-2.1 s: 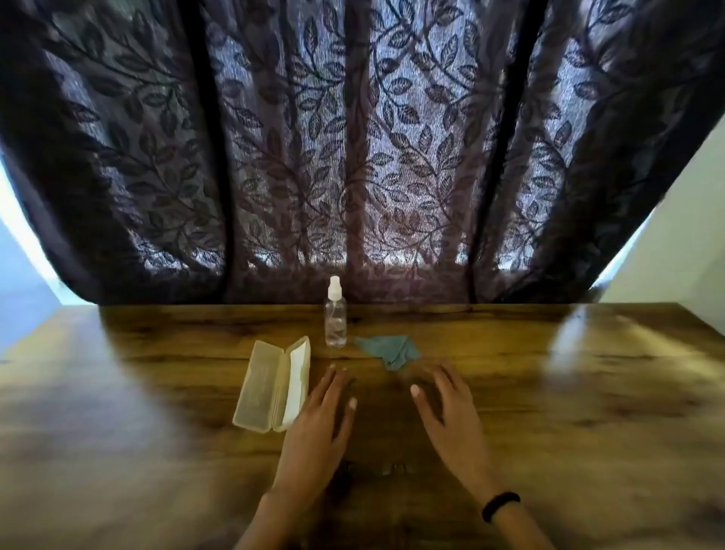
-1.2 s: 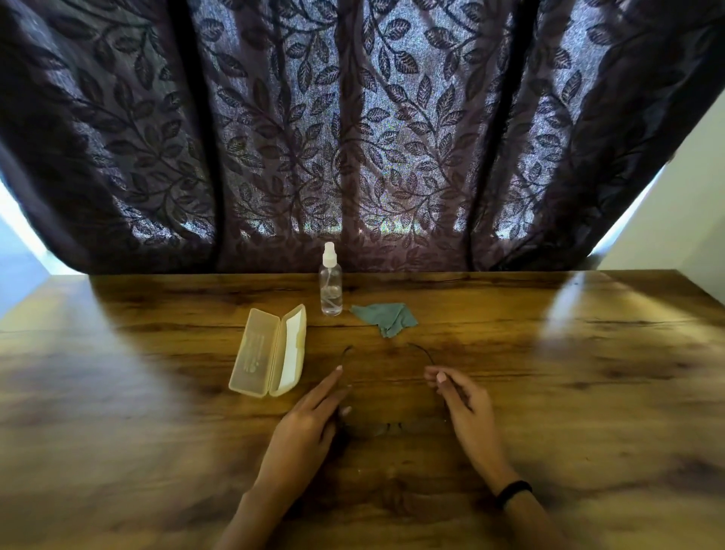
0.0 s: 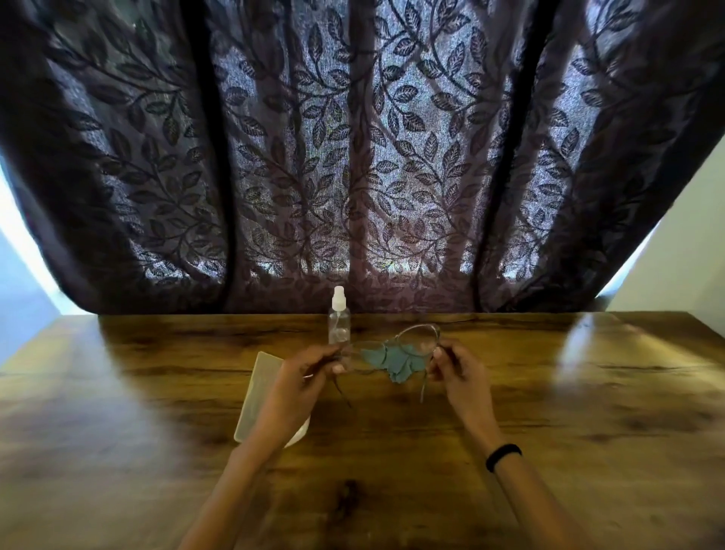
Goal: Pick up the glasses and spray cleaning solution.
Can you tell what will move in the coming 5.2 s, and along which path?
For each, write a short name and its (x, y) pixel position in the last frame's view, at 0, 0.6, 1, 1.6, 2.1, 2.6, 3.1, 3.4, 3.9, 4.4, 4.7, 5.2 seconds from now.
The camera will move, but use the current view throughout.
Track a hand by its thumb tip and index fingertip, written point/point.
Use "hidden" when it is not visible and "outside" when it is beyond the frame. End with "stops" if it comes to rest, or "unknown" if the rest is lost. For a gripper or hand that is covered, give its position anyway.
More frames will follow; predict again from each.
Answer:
clear-framed eyeglasses: (389, 342) (300, 284) (279, 280) (347, 286) (366, 296) (365, 293) (364, 293) (364, 291) (342, 277) (315, 294) (332, 301) (312, 318)
small clear spray bottle with white nozzle: (339, 321) (339, 321) (339, 323) (405, 343) (388, 349) (442, 329) (445, 364) (440, 373) (435, 385) stops
left hand: (337, 365)/(349, 346) (250, 317)/(262, 298) (233, 313)/(240, 296) (294, 312)/(302, 298) (314, 314)/(324, 297) (308, 315)/(321, 299) (307, 314)/(316, 304) (307, 315)/(319, 301) (296, 312)/(305, 295) (301, 294)/(306, 269) (317, 304)/(326, 289) (286, 312)/(279, 300)
right hand: (433, 351)/(425, 349) (364, 332)/(362, 317) (329, 324)/(341, 307) (381, 325)/(405, 267) (361, 334)/(367, 278) (424, 303)/(462, 251) (431, 352)/(448, 324) (429, 345)/(448, 314) (414, 302)/(415, 313) (409, 298)/(400, 296) (409, 306)/(400, 301) (435, 328)/(442, 309)

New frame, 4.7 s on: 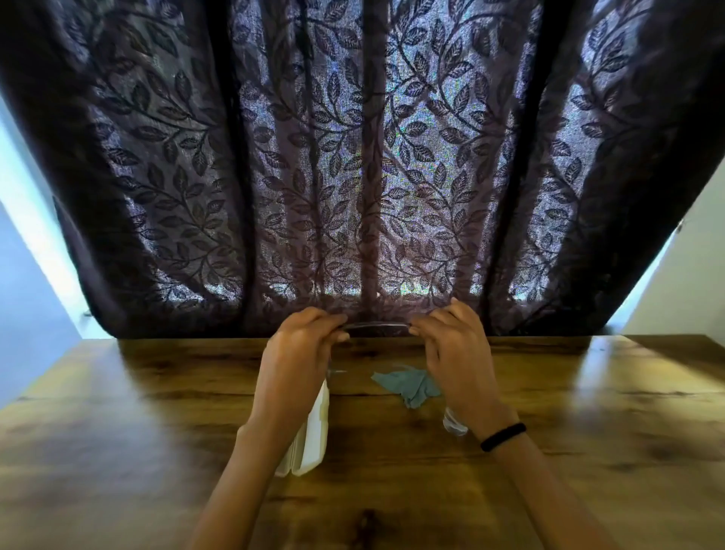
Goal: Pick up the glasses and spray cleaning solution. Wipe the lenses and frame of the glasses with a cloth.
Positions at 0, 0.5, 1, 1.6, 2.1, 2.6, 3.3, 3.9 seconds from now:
clear-framed eyeglasses: (351, 327) (331, 343) (353, 344) (369, 347) (369, 346) (367, 346) (371, 360) (355, 340)
small clear spray bottle with white nozzle: (454, 422) (454, 422) (449, 379) (410, 378) (454, 382) (466, 379) (488, 394) (492, 391)
left hand: (336, 330)/(344, 315) (304, 337)/(297, 325) (315, 356)/(312, 338) (330, 358)/(327, 342) (331, 358)/(327, 340) (330, 358)/(324, 341) (329, 357)/(324, 345) (321, 352)/(315, 338)
right hand: (425, 332)/(415, 326) (450, 353)/(456, 333) (427, 373)/(446, 332) (384, 356)/(386, 320) (432, 351)/(431, 327) (454, 344)/(471, 315) (478, 365)/(491, 358) (415, 372)/(411, 367)

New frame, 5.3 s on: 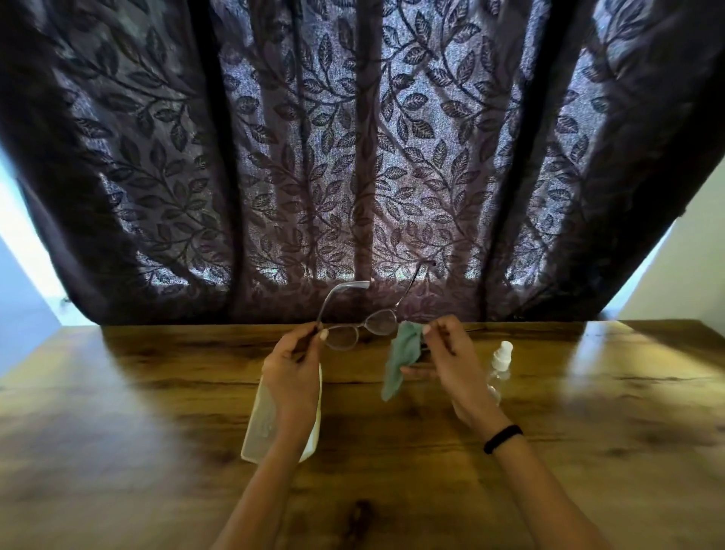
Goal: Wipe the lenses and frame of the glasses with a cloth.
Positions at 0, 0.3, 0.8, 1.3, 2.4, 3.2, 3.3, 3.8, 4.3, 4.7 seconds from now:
clear-framed eyeglasses: (360, 325) (368, 326) (366, 324) (373, 316) (382, 331) (383, 322) (382, 324) (383, 326) (381, 319) (380, 320)
teal cleaning cloth: (402, 354) (388, 334) (380, 351) (365, 357) (354, 349) (362, 354) (362, 355) (337, 353) (363, 342) (362, 338)
left hand: (323, 334)/(316, 322) (330, 337)/(323, 325) (339, 336)/(334, 322) (335, 336)/(330, 322) (332, 339)/(327, 322) (329, 336)/(330, 317) stops
right hand: (424, 327)/(422, 335) (403, 320)/(401, 307) (378, 324)/(385, 304) (365, 337)/(360, 320) (367, 370)/(348, 342) (360, 352)/(362, 339) (361, 356)/(362, 348) (354, 364)/(337, 337) (365, 358)/(371, 330) (354, 364)/(343, 324)

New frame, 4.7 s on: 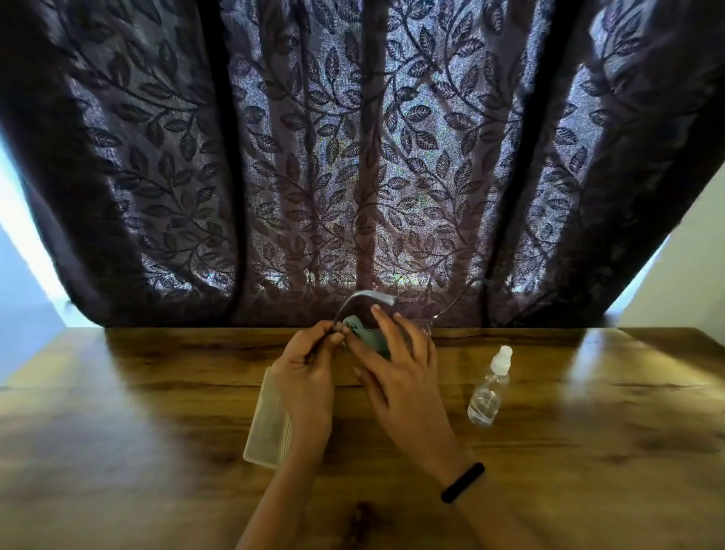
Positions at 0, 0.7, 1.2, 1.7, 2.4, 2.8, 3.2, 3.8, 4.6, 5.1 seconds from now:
teal cleaning cloth: (367, 338) (379, 354) (364, 335) (379, 346) (443, 351) (399, 358) (412, 344) (404, 343) (412, 333) (421, 327)
right hand: (357, 366)/(346, 326) (373, 365)/(372, 347) (360, 363)/(350, 323) (379, 370)/(364, 348) (423, 334)/(424, 320) (383, 360)/(382, 324) (397, 353)/(400, 320) (396, 352)/(395, 337) (394, 350)/(391, 322) (412, 348)/(416, 315)

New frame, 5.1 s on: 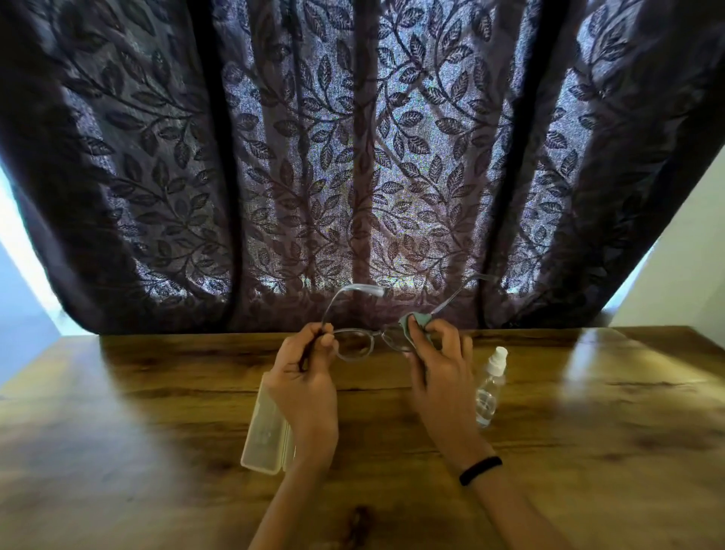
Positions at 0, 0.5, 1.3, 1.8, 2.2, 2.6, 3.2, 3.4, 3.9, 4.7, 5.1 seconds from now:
clear-framed eyeglasses: (377, 333) (375, 333) (367, 339) (359, 342) (373, 350) (401, 346) (391, 354) (384, 343) (373, 318) stops
teal cleaning cloth: (416, 330) (408, 334) (385, 382) (428, 416) (427, 427) (427, 427) (427, 427) (427, 427) (411, 413) (385, 371) (374, 341)
left hand: (327, 337)/(323, 323) (326, 336)/(322, 322) (319, 339)/(316, 325) (306, 345)/(305, 331) (317, 351)/(314, 340) (332, 357)/(311, 329) (392, 365)/(406, 322) (383, 357)/(390, 338) (350, 348)/(344, 336) (354, 353)/(354, 340) (351, 350)/(351, 334)
right hand: (407, 350)/(411, 318) (400, 355)/(406, 316) (385, 360)/(387, 348) (421, 400)/(422, 384) (424, 330)/(419, 324) (409, 323)/(413, 332) (390, 347)/(393, 352) (407, 330)/(401, 329) (404, 413)/(407, 393) (381, 345)/(385, 327) (366, 342)/(369, 323)

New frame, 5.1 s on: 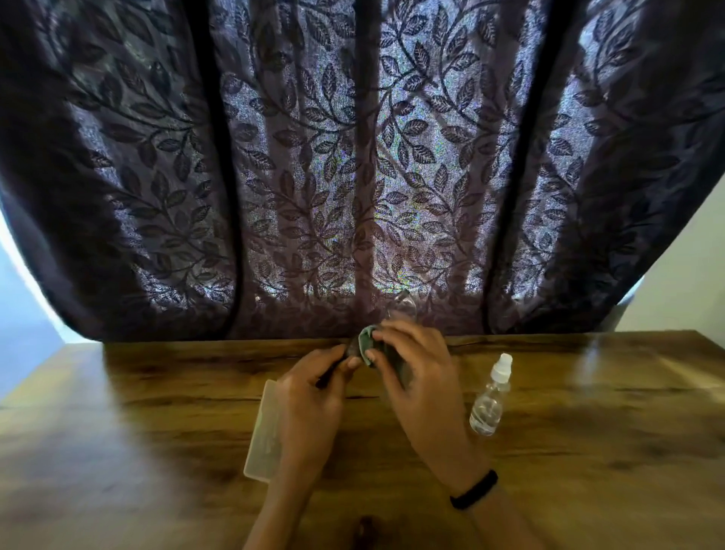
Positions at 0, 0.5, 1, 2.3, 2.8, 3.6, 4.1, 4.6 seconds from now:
clear-framed eyeglasses: (381, 323) (380, 317) (382, 318) (382, 321) (381, 319) (388, 326) (381, 343) (376, 342)
teal cleaning cloth: (378, 349) (390, 363) (392, 360) (393, 364) (391, 395) (397, 369) (426, 354) (409, 361)
left hand: (355, 357)/(355, 342) (355, 355)/(356, 342) (361, 353)/(362, 329) (360, 357)/(359, 336) (355, 354)/(354, 340) (354, 358)/(358, 349) (330, 373)/(342, 371) (327, 367)/(334, 357)
right hand: (371, 350)/(373, 330) (390, 340)/(377, 321) (393, 332)/(379, 317) (397, 334)/(380, 320) (391, 365)/(374, 346) (399, 337)/(387, 320) (428, 323)/(412, 310) (404, 350)/(379, 331)

